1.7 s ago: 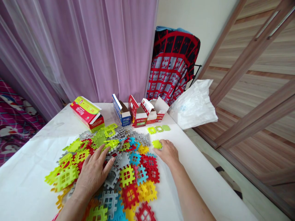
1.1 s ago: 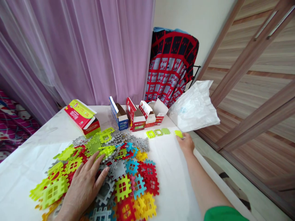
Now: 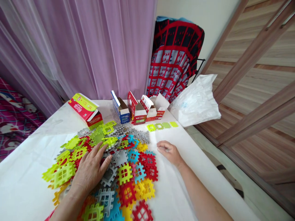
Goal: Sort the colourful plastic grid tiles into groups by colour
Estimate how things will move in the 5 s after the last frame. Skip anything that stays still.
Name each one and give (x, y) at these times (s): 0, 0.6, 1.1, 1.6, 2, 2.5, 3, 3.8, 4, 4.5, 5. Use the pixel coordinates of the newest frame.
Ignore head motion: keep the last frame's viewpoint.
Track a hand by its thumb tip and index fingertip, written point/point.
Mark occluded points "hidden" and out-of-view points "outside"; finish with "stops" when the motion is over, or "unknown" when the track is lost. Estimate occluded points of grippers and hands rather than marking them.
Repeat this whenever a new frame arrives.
red grid tile: (148, 161) (157, 150) (161, 147) (162, 146) (160, 145) (153, 138) (155, 139) (157, 143) stops
right hand: (159, 147)/(159, 146) (158, 153)/(156, 150) (166, 154)/(162, 147) (168, 149)/(162, 142) (158, 147)/(156, 142) (159, 141)/(152, 139) (160, 143)/(154, 140) (161, 148)/(156, 145) (160, 149)/(156, 145) (159, 159)/(157, 158) (157, 182)/(154, 166)

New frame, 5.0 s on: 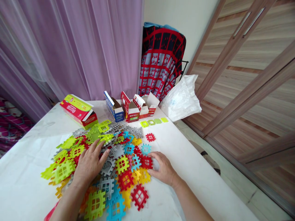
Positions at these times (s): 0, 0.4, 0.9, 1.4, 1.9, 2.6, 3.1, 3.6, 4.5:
red grid tile: (147, 162) (162, 149) (161, 149) (163, 147) (160, 147) (161, 147) (155, 136) (152, 136) (151, 137)
light blue grid tile: (145, 149) (145, 149) (145, 149) (145, 149) (145, 149) (145, 149) (145, 149) (145, 149) (159, 151)
right hand: (151, 169)/(148, 156) (162, 154)/(164, 147) (166, 153)/(164, 147) (162, 150)/(164, 145) (159, 149)/(162, 145) (160, 151)/(160, 143) (154, 142)/(153, 133) (150, 141)/(149, 133) (163, 147)/(162, 154)

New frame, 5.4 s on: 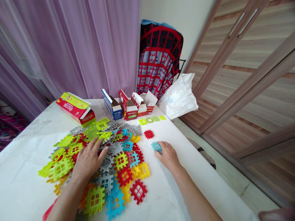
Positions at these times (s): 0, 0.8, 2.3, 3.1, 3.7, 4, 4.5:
light blue grid tile: (134, 160) (134, 158) (157, 143) (156, 145) (153, 145) (152, 145) (148, 147)
right hand: (158, 151)/(157, 145) (137, 158)/(135, 151) (163, 143)/(163, 144) (162, 145)/(161, 145) (158, 145)/(156, 143) (156, 145)/(155, 143) (153, 147)/(151, 144)

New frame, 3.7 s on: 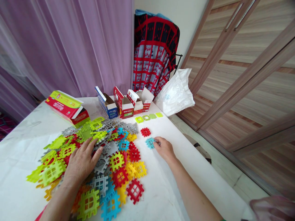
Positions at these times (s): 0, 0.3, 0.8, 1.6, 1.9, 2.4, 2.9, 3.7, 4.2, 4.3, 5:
light blue grid tile: (150, 143) (149, 143) (145, 146) stops
yellow grid tile: (140, 169) (140, 169) (140, 169) (140, 169) (140, 169) (140, 169) (140, 169) (150, 157) (152, 156) (151, 156) (153, 163)
left hand: (100, 148)/(97, 139) (100, 148)/(97, 139) (100, 148)/(96, 139) (96, 145)/(96, 140) (85, 145)/(89, 140) (70, 210)/(77, 198) (71, 210)/(78, 199) (72, 209)/(77, 198) stops
right hand: (155, 143)/(153, 140) (153, 143)/(151, 141) (149, 145)/(148, 142) (154, 140)/(152, 141) (154, 143)/(151, 143) (150, 177)/(142, 166) (145, 177)/(139, 164) (156, 158)/(155, 163) (151, 161)/(154, 152) (151, 161)/(154, 154) (154, 168)/(155, 159)

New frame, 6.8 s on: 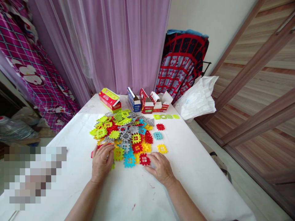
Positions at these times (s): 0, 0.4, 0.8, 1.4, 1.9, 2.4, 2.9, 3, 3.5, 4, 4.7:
red grid tile: (145, 160) (146, 158) (149, 161) (150, 151) (151, 151) (165, 125) (161, 126) stops
left hand: (112, 150)/(115, 148) (118, 153)/(121, 149) (144, 157)/(146, 154) (151, 153)/(146, 157) (152, 154)/(149, 158) (141, 160)/(144, 158) (140, 159)/(143, 157) (140, 159)/(143, 157) (140, 158)/(143, 158) (138, 156)/(141, 156) (138, 155)/(141, 156)
right hand: (145, 164)/(146, 157) (149, 160)/(147, 159) (154, 155)/(152, 161) (151, 158)/(154, 147) (153, 158)/(152, 147) (167, 130)/(165, 124) (163, 131)/(161, 124) (163, 131)/(160, 124) (161, 127)/(158, 122) (152, 127)/(149, 125) (160, 119)/(158, 120)

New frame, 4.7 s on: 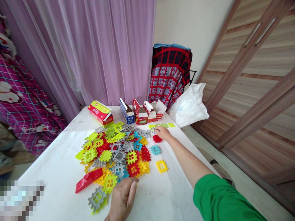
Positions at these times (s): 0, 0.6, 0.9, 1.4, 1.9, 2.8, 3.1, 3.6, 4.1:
grey grid tile: (146, 133) (146, 133) (143, 132) (139, 129) (149, 159) (153, 190) (170, 171) (173, 176) (170, 178)
left hand: (135, 182)/(139, 182) (134, 183)/(138, 182) (133, 183)/(138, 183) (133, 182)/(137, 183) (137, 169)/(141, 169) (152, 186)/(149, 182) (149, 188)/(148, 182) (151, 190)/(150, 186) (151, 192)/(149, 186)
right hand: (156, 130)/(154, 131) (150, 135)/(148, 135) (144, 132)/(143, 128) (141, 129)/(139, 128) (154, 163)/(148, 163) (156, 197)/(151, 181) (171, 178)/(169, 163) (176, 186)/(172, 167) (167, 185)/(173, 175)

